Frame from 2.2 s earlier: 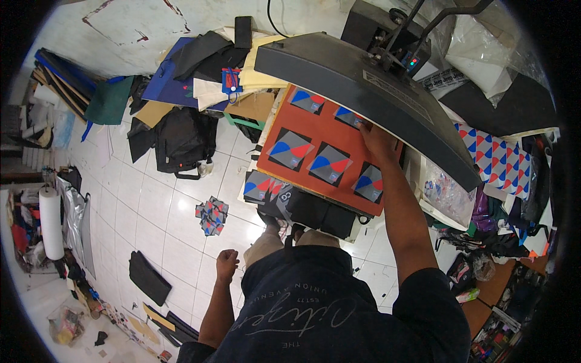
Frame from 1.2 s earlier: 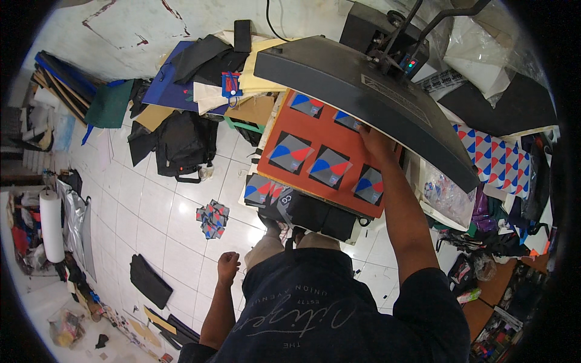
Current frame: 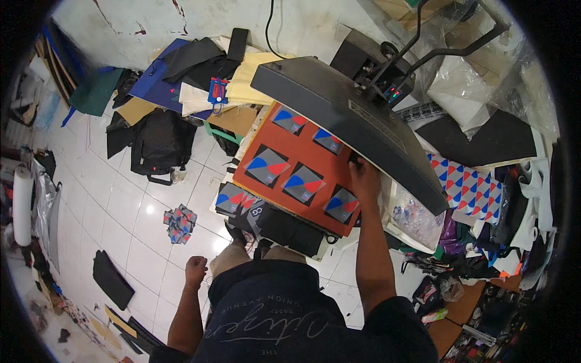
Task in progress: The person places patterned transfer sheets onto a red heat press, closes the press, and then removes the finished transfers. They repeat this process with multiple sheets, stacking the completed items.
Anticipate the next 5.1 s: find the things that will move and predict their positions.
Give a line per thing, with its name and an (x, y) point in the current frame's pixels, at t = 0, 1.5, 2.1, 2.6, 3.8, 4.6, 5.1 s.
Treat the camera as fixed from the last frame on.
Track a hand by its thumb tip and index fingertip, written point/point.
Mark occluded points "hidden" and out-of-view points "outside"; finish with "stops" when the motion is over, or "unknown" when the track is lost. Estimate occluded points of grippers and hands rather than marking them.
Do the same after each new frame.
red-blue-grey transfer sheet: hidden hidden hidden hidden (316, 249) (360, 168) (353, 162)
left hand: (206, 260)/(204, 260) (187, 243)/(186, 242) (173, 252)/(169, 251) (177, 254)/(174, 251) (312, 241)/(311, 226) (240, 238)/(238, 233) (190, 279)/(188, 279)
right hand: (353, 163)/(362, 159) (425, 226)/(426, 227) (408, 224)/(412, 221) (403, 229)/(411, 223) (331, 243)/(330, 236) (375, 173)/(375, 173) (374, 152)/(377, 149)

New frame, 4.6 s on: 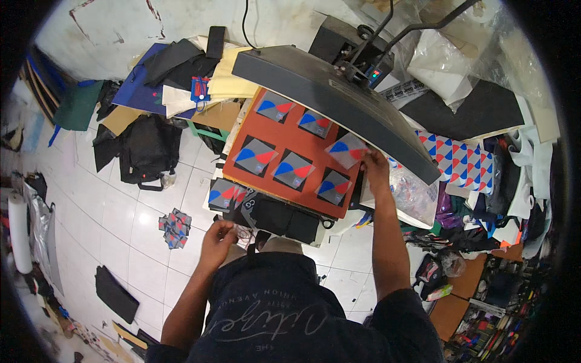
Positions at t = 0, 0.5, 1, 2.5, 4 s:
left hand: (236, 232)/(233, 227) (191, 281)/(190, 282) (196, 263)/(194, 263) stops
right hand: (363, 153)/(363, 154) (360, 134)/(363, 130) (348, 147)/(355, 141) (348, 149)/(354, 145) (362, 155)/(368, 155)

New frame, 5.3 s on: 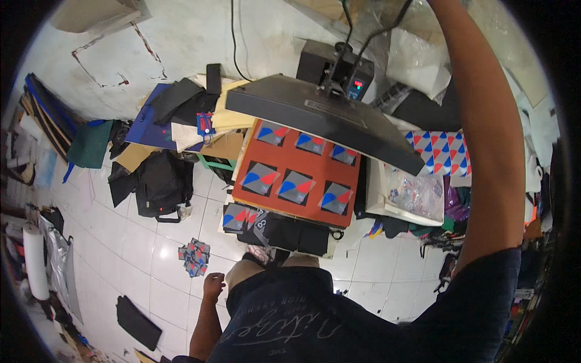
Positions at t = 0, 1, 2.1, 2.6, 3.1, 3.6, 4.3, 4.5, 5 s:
dark grey heat press lid with handle: hidden (265, 162) (284, 165) (271, 153) (260, 143) (288, 167) (308, 163) (310, 161) (315, 161)
left hand: (223, 276)/(222, 276) (216, 281)/(216, 282) (214, 301)/(216, 302) (235, 319)/(234, 318) (224, 315)/(228, 315) (221, 309)/(222, 312) (214, 267)/(213, 268) (219, 259)/(217, 261) (232, 247)/(229, 248)

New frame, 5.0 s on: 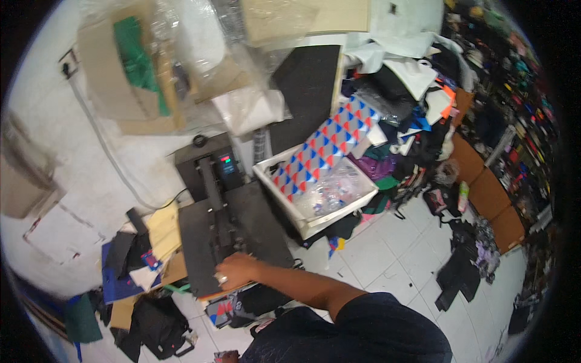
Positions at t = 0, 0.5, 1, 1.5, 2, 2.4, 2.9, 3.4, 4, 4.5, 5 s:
dark grey heat press lid with handle: (231, 238) (226, 237) (234, 238) (234, 240) (231, 241) (231, 241) (231, 238) (235, 239) (246, 236) (246, 236) (240, 237)
left hand: (237, 338)/(237, 340) (240, 313)/(239, 315) (240, 348)/(240, 350) (254, 357)/(254, 360) (253, 355)/(253, 358) (251, 354)/(250, 357) (201, 311)/(210, 309) (196, 297)/(209, 293) (210, 294)/(215, 287) (209, 293)/(215, 287) (215, 287)/(224, 284)
right hand: (228, 286)/(226, 274) (226, 287)/(224, 278) (220, 290)/(226, 276) (227, 288)/(228, 273) (226, 287)/(229, 273) (226, 287)/(230, 273) (228, 288)/(230, 273) (229, 287)/(232, 272) (250, 286)/(252, 279) (251, 281)/(256, 277) (247, 261)/(249, 259)

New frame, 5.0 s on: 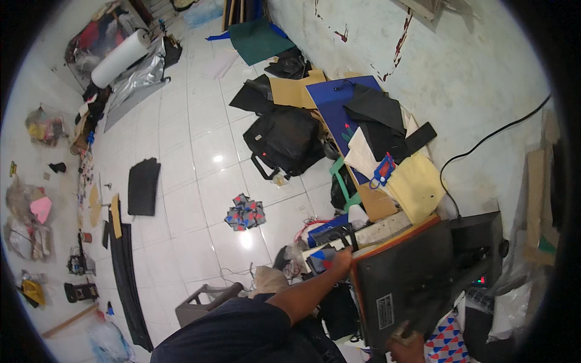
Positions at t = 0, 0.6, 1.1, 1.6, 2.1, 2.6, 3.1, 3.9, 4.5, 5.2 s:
dark grey heat press lid with handle: (407, 286) (426, 290) (455, 303) stops
black patch with red-blue-grey transfer: hidden (377, 269) (377, 269) (377, 269) (377, 269) (379, 266) (362, 251) (352, 279) (355, 298) (356, 291)
black patch with red-blue-grey transfer: hidden (385, 298) (385, 298) (385, 298) (385, 298) (385, 298) (386, 296) (341, 296) (332, 309) hidden
black patch with red-blue-grey transfer: hidden (390, 326) (390, 326) (390, 326) (390, 326) (390, 326) (390, 326) (390, 326) (379, 325) (337, 302)
left hand: (353, 245)/(354, 251) (302, 251)/(306, 246) (218, 254)/(217, 257) (249, 290)/(248, 292) (258, 266)/(258, 265) (368, 265)/(363, 232) (349, 248)/(347, 244) (334, 271)/(349, 275) (333, 285)/(348, 290) (331, 281)/(347, 288)

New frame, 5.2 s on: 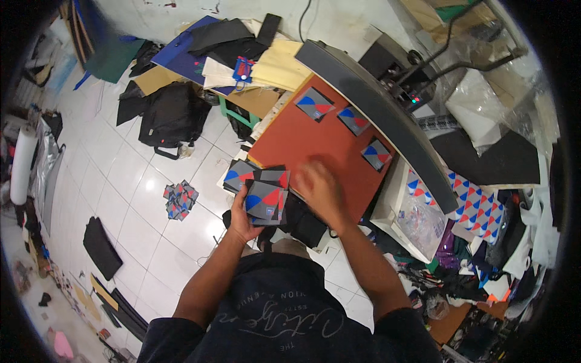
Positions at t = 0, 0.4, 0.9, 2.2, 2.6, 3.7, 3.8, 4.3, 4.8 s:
black patch with red-blue-grey transfer: (273, 179) (261, 173) hidden hidden hidden hidden hidden hidden hidden
black patch with red-blue-grey transfer: (265, 201) (255, 197) (261, 188) hidden hidden hidden hidden hidden hidden
black patch with red-blue-grey transfer: (314, 103) (312, 100) (260, 154) (266, 184) hidden hidden hidden hidden hidden
black patch with red-blue-grey transfer: (353, 120) (353, 120) (353, 120) (269, 190) (273, 186) hidden hidden hidden hidden
red-blue-grey transfer sheet: (377, 154) (377, 154) (377, 154) (377, 154) (376, 149) (274, 188) (270, 192) (192, 215) (138, 215)
left hand: (245, 185)/(268, 184) (235, 186)/(254, 182) (235, 179)/(257, 176) (252, 185)/(262, 181) (260, 182)/(268, 180) (267, 192)/(270, 182) (265, 194)/(268, 184) (189, 223)/(191, 216) (151, 273)/(154, 276)
right hand: (300, 180)/(301, 170) (306, 113)/(308, 113) (282, 167)/(282, 161) (339, 171)/(341, 163) (372, 161)/(372, 160) (293, 206)/(302, 212) (294, 198)/(295, 200) (204, 212)/(208, 203) (167, 224)/(171, 216)

